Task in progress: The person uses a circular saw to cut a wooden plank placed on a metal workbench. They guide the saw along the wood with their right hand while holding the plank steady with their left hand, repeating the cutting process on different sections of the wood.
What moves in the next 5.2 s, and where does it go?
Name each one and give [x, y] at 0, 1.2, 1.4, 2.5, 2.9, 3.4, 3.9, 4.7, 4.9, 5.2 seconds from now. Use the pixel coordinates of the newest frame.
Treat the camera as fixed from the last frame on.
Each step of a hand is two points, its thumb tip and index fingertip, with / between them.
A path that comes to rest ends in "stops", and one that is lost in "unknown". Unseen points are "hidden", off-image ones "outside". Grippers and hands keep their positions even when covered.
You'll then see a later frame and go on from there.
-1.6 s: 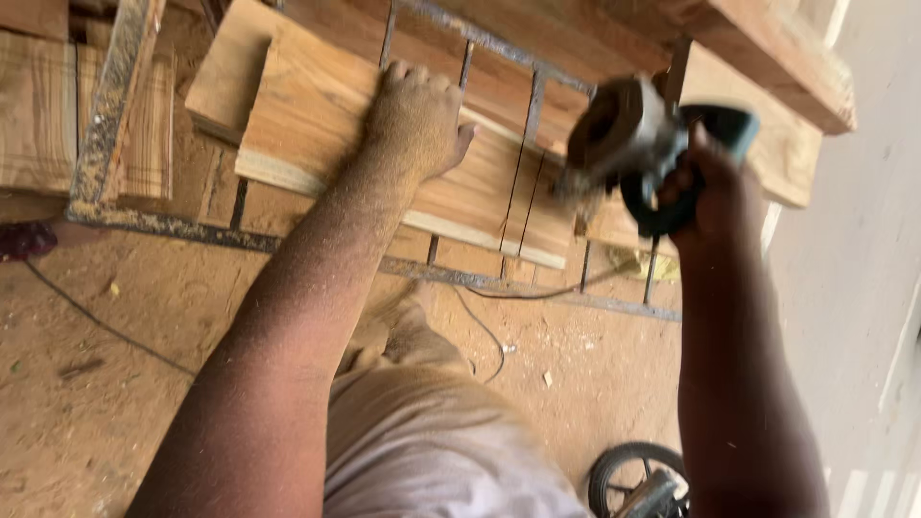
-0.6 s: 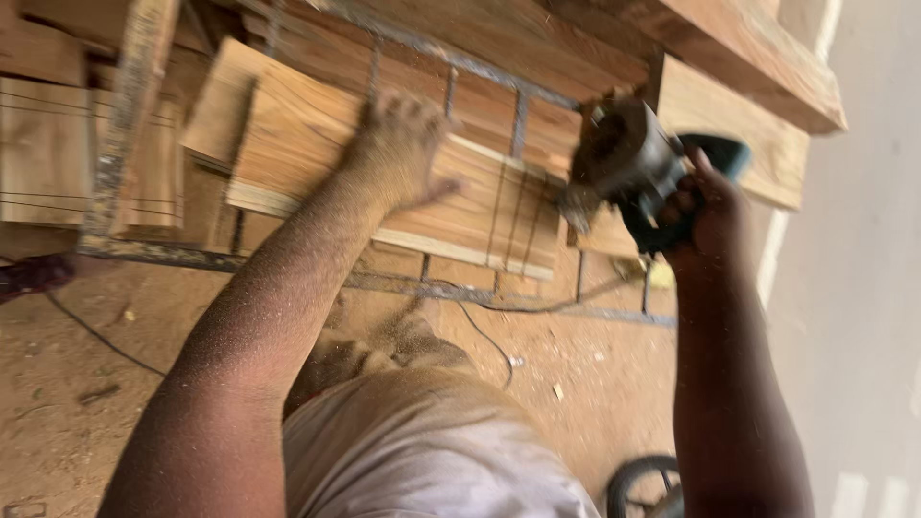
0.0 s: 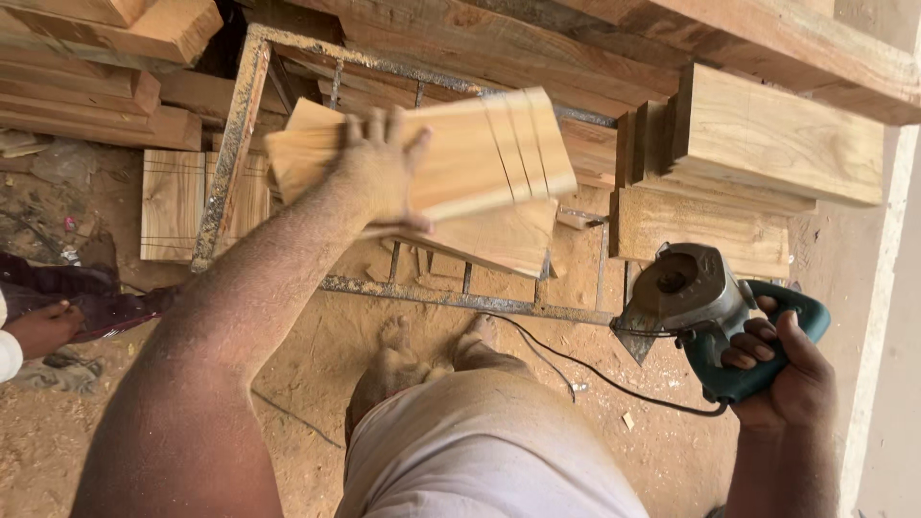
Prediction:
teal and silver circular saw: [715, 317] [601, 292] [593, 297] [598, 291] [607, 264] [611, 224] [612, 186] [644, 247] [616, 287] [625, 186]
golden-brown wooden plank: [424, 163] [439, 182] [443, 179] [445, 179] [443, 183] [444, 190] [443, 193] [446, 181] stops
left hand: [428, 237]/[421, 126] [487, 161]/[437, 121] [495, 163]/[445, 118] [500, 163]/[454, 114] [501, 164]/[452, 115] [503, 169]/[452, 127] [504, 172]/[451, 130] [499, 157]/[448, 115] [490, 161]/[447, 118] [486, 157]/[451, 119]
right hand: [798, 318]/[770, 309] [632, 285]/[628, 266] [620, 288]/[618, 264] [619, 284]/[625, 259] [632, 251]/[637, 244] [634, 207]/[638, 197] [637, 162]/[643, 164] [680, 236]/[680, 230] [646, 277]/[653, 266] [650, 153]/[654, 157]

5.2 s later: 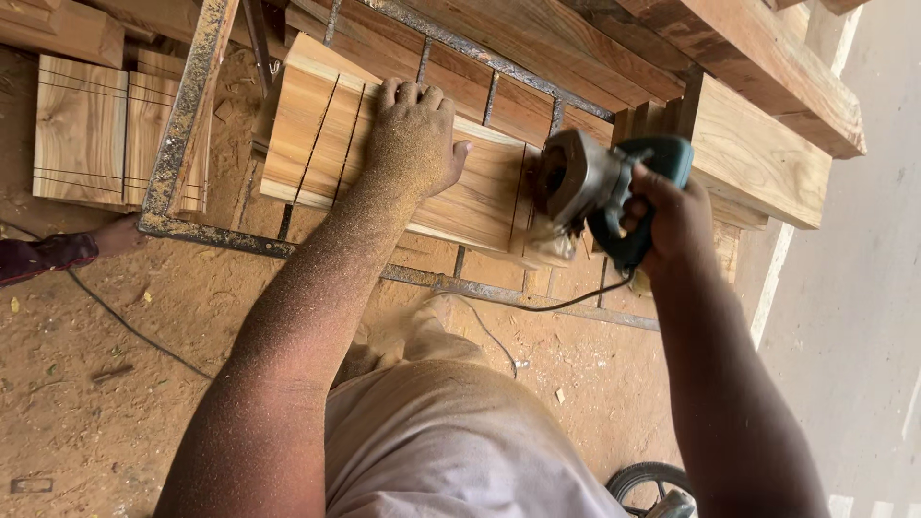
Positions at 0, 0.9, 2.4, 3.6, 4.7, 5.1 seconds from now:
teal and silver circular saw: [607, 190] [614, 252] [683, 294] [587, 281] [594, 267] [597, 237]
golden-brown wooden plank: [424, 161] [421, 160] [414, 106] [432, 158] stops
left hand: [474, 141]/[441, 96] [466, 130]/[445, 100] [481, 91]/[435, 22] [494, 127]/[466, 104] stops
right hand: [636, 163]/[636, 167] [644, 245]/[642, 242] [775, 297]/[729, 277] [612, 279]/[609, 256] [618, 259]/[618, 240] [624, 226]/[626, 222]

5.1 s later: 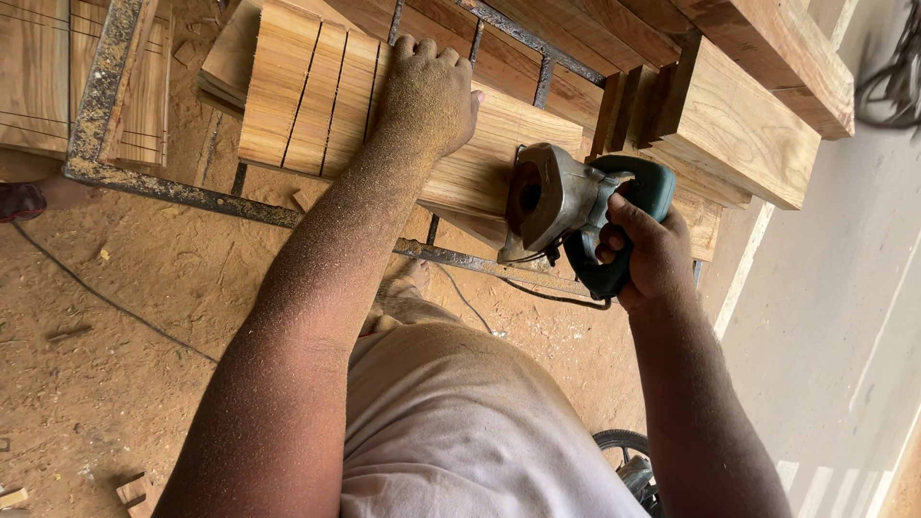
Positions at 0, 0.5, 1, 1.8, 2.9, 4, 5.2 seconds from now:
teal and silver circular saw: [586, 210] [593, 162] [602, 106] [594, 234] [613, 208] [646, 215] hidden
golden-brown wooden plank: [410, 121] [410, 124] [412, 121] [404, 123] [391, 128] [300, 97] [240, 3]
left hand: [484, 86]/[453, 56] [485, 88]/[455, 54] [485, 85]/[452, 55] [473, 91]/[447, 59] [465, 94]/[438, 66] [400, 90]/[335, 8] [379, 156]/[342, 68]
right hand: [615, 199]/[617, 195] [624, 149]/[629, 150] [633, 73]/[636, 75] [622, 228]/[625, 224] [643, 199]/[646, 198] [689, 238]/[680, 232] unknown

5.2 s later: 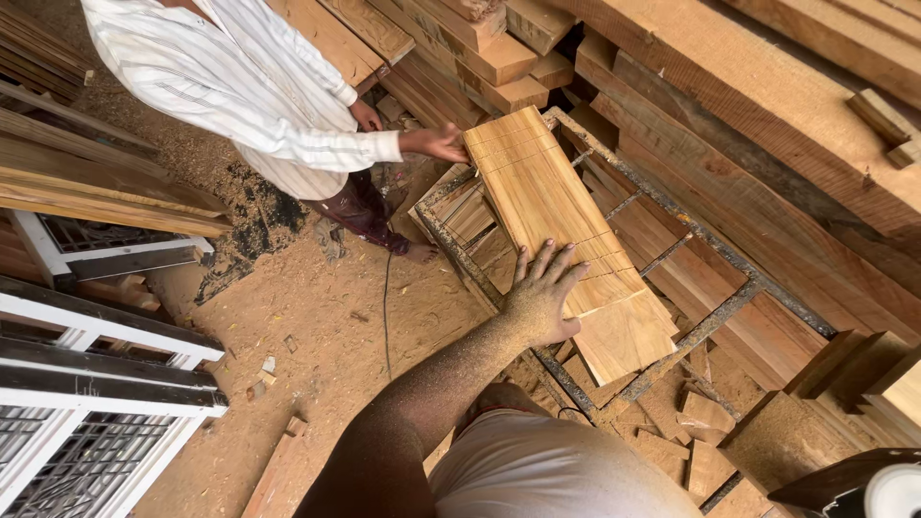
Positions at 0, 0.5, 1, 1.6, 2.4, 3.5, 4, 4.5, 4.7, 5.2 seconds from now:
teal and silver circular saw: hidden outside [764, 509] [642, 410] [631, 402] [701, 358] [739, 304] [641, 412] [673, 391] [753, 356]
golden-brown wooden plank: [550, 213] [429, 151] [450, 184] stops
pale wooden plank with one grey-streaked face: [619, 331] [619, 331] [577, 225] [569, 221] [565, 218] stops
left hand: [573, 324]/[580, 259] [531, 247]/[525, 200] [552, 311]/[611, 254] [624, 292]/[637, 243] [638, 263]/[637, 241] stops

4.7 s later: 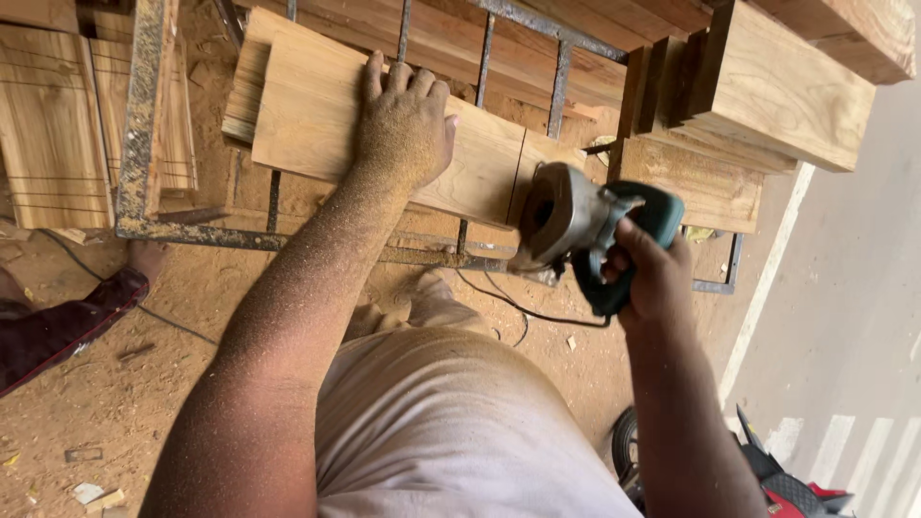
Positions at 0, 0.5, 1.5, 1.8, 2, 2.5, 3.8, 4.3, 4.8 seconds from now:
teal and silver circular saw: [593, 230] [639, 159] [687, 198] [707, 262] [700, 271] [588, 252] [575, 207] [580, 153] [588, 52]
pale wooden plank with one grey-streaked face: [420, 137] [413, 135] [413, 150] [418, 157] [410, 104] [398, 115] stops
left hand: [463, 114]/[439, 73] [457, 112]/[434, 79] [444, 214]/[443, 107] [397, 203]/[445, 152] [421, 114]/[416, 59] [461, 107]/[425, 50] [462, 106]/[432, 52] [460, 110]/[428, 58] [458, 108]/[424, 55]
right hand: [620, 222]/[626, 210] [687, 147]/[681, 158] [797, 182]/[744, 175] [820, 283]/[763, 268] [807, 290]/[757, 271] [625, 255]/[619, 233] [597, 197]/[601, 180] [607, 134]/[613, 131] [610, 1]/[615, 14]

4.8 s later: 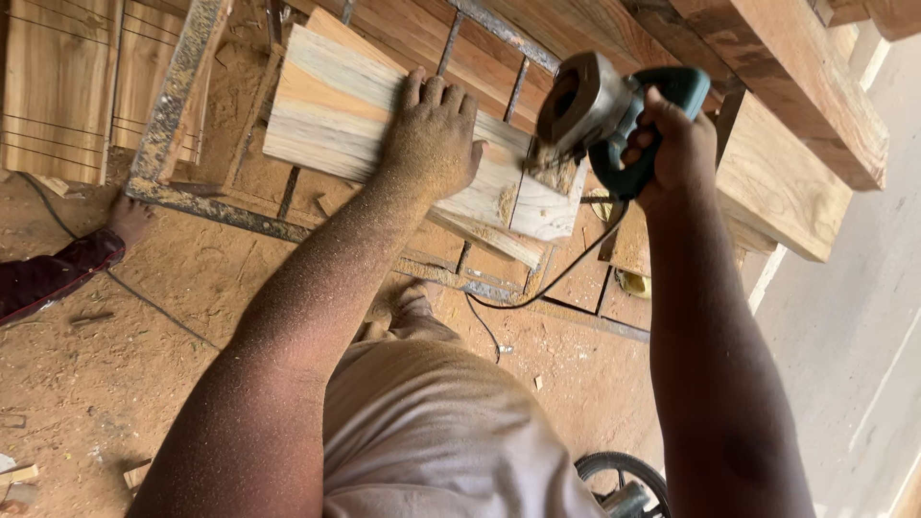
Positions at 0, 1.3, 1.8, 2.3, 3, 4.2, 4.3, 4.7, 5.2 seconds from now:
teal and silver circular saw: [619, 118] [599, 286] [666, 147] [671, 280] [616, 304] [556, 294] [556, 295] [558, 290] [563, 277]
pale wooden plank with one grey-streaked face: [426, 137] [426, 134] [423, 134] [412, 112] [411, 146] [420, 151] stops
left hand: [485, 143]/[463, 89] [484, 146]/[467, 91] [475, 181]/[472, 94] [416, 181]/[378, 75] [404, 225]/[440, 88] [477, 127]/[452, 91] stops
right hand: [647, 79]/[648, 90] [629, 282]/[629, 276] [714, 120]/[704, 136] [727, 286]/[716, 274] [661, 310]/[652, 290] [579, 295]/[584, 271] [579, 297]/[584, 273] [580, 292]/[588, 266] [586, 279]/[592, 262]

